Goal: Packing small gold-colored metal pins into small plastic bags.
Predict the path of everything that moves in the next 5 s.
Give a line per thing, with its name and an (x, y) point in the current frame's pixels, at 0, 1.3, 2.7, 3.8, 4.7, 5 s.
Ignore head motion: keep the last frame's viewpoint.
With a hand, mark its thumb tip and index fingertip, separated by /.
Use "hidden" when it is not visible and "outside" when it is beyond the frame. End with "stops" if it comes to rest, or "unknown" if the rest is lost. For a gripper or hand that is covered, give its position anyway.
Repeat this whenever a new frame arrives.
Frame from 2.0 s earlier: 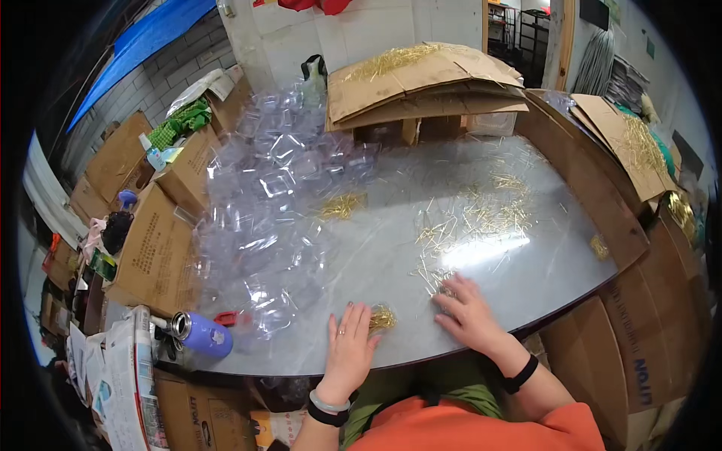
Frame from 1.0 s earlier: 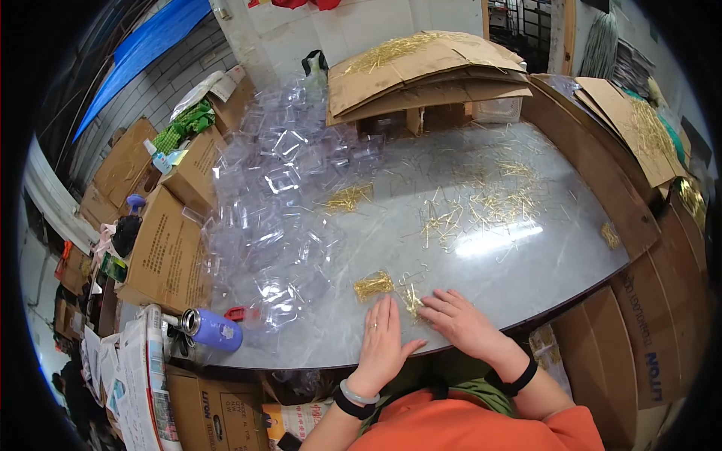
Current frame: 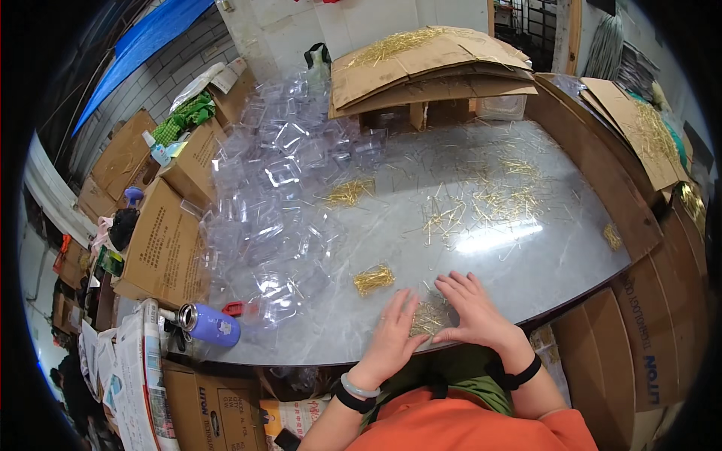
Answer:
right hand: (433, 341)/(438, 282) (427, 335)/(423, 286) (436, 336)/(426, 308) (443, 323)/(428, 307) (444, 310)/(444, 301) (443, 306)/(446, 287)

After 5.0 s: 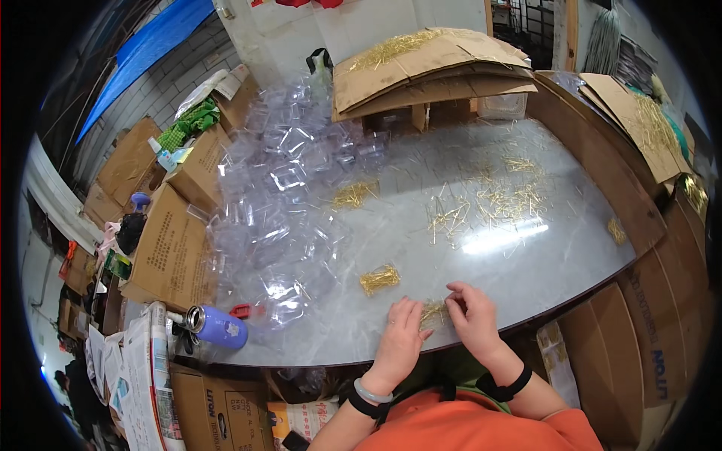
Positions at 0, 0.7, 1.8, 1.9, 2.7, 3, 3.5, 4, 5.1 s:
bunch of gold pins: (433, 312) (432, 316) (420, 317) (419, 318) (416, 314) (416, 314) (417, 317) (420, 322) (443, 314)
left hand: (427, 330)/(421, 303) (433, 332)/(420, 301) (420, 330)/(400, 291) (419, 330)/(399, 290) (415, 335)/(403, 299) (410, 338)/(399, 297) (413, 332)/(398, 314) (412, 335)/(412, 300) (440, 334)/(430, 301)
right hand: (449, 305)/(451, 286) (451, 324)/(451, 310) (434, 333)/(417, 292) (433, 331)/(416, 292) (427, 319)/(423, 295) (423, 323)/(423, 290) (425, 336)/(418, 301) (426, 339)/(420, 303) (456, 304)/(453, 285)

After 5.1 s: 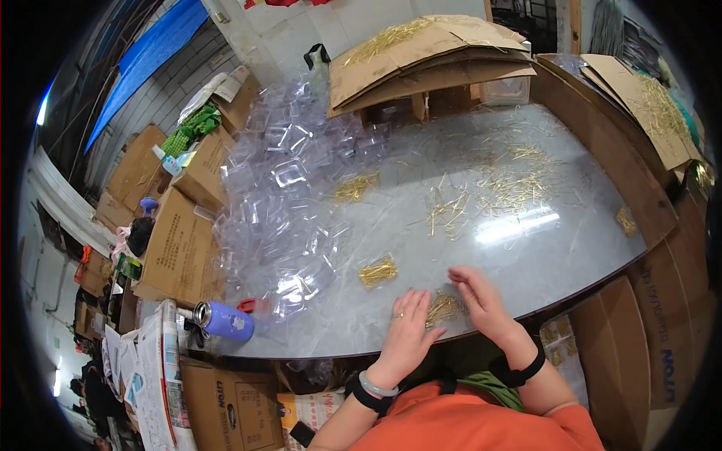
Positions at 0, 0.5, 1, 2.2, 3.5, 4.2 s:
left hand: (437, 327)/(427, 295) (432, 320)/(431, 295) (431, 321)/(429, 293) (433, 321)/(433, 301) (430, 321)/(421, 287) (297, 323)/(259, 307)
right hand: (452, 298)/(449, 278) (463, 315)/(464, 308) (453, 313)/(452, 304) (446, 282)/(446, 271) (443, 319)/(430, 298) (461, 302)/(451, 288)

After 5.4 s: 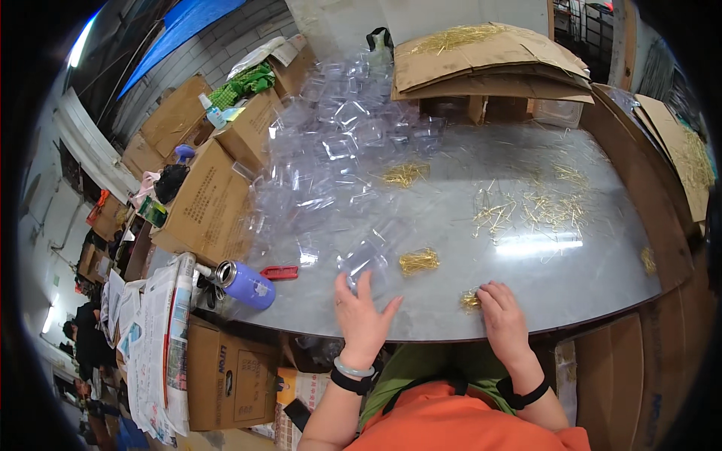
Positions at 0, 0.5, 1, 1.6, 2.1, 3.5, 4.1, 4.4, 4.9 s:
bunch of gold pins: (470, 301) (462, 305) (463, 302) (457, 311) (439, 363) (450, 327) (438, 307) (423, 297) (417, 295)
clear plastic box: hidden hidden (333, 312) (442, 366) (439, 370) (450, 328) (438, 307) (423, 297) (416, 296)
bunch of gold pins: hidden hidden hidden hidden hidden (493, 214) (497, 210) (491, 266) (465, 281)
left hand: (392, 299)/(363, 286) (329, 279)/(324, 275) (322, 307)/(329, 293) (429, 344)/(447, 345) (428, 353)/(448, 348) (446, 341)/(443, 313) (430, 326)/(423, 298) (416, 315)/(405, 289) (445, 342)/(445, 319)
right hand: (486, 307)/(481, 293) (478, 312)/(474, 298) (480, 309)/(476, 297) (471, 318)/(468, 307) (455, 371)/(448, 355) (445, 351)/(456, 310) (475, 247)/(476, 213) (475, 305)/(479, 266) (462, 301)/(469, 265)

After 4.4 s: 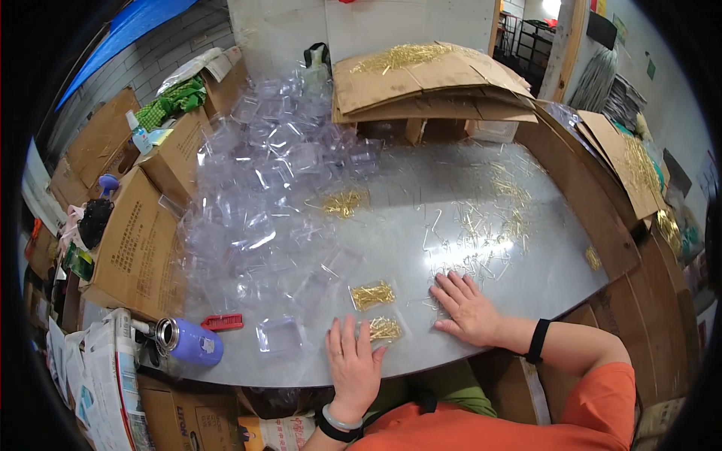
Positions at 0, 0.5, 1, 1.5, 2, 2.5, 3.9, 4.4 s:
bunch of gold pins: (384, 329) (376, 328) (373, 311) (380, 296) stops
clear plastic box: (384, 329) (376, 329) (373, 311) (380, 297) stops
bunch of gold pins: (447, 289) (424, 307) (430, 310) (433, 309) (430, 308) (429, 320) (433, 328) (429, 335)
left hand: (379, 348)/(364, 325) (414, 369)/(410, 348) (440, 357)/(404, 320) (450, 337)/(409, 300) (432, 332)/(416, 304) (422, 344)/(419, 316) (428, 349)/(423, 316) (428, 350)/(419, 314)
right hand: (435, 328)/(433, 289) (423, 327)/(424, 290) (463, 309)/(456, 296) (444, 302)/(438, 295) (451, 282)/(448, 271) (449, 275)/(445, 262) (449, 329)/(447, 307) (442, 336)/(432, 324)

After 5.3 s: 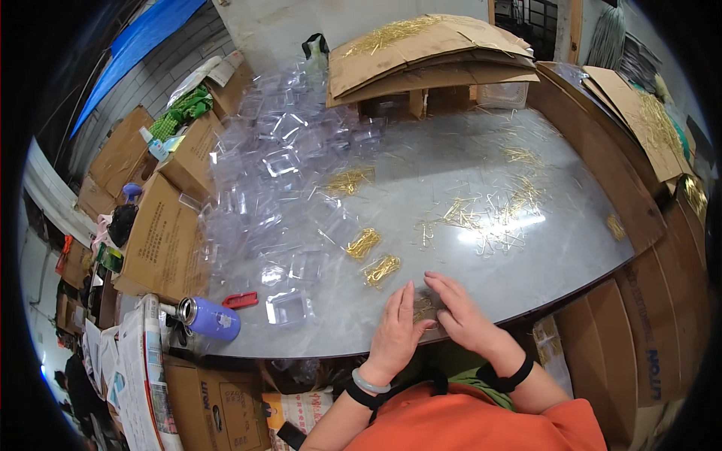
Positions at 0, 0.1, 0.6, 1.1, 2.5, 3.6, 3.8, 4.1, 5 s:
bunch of gold pins: (425, 307) (424, 311) (414, 321) (419, 310) hidden (425, 314) (417, 321) (415, 321) (438, 306)
left hand: (426, 318)/(409, 283) (422, 318)/(405, 284) (398, 341)/(385, 317) (418, 323)/(414, 299) (432, 326)/(430, 298) (429, 327)/(419, 293) (421, 332)/(407, 298) (413, 334)/(401, 304) (432, 324)/(424, 293)
right hand: (442, 314)/(426, 282) (439, 321)/(418, 287) (423, 329)/(418, 300) (424, 328)/(419, 295) (439, 323)/(437, 288) (434, 320)/(427, 294) (433, 323)/(423, 301) (436, 323)/(424, 305) (442, 264)/(446, 247)

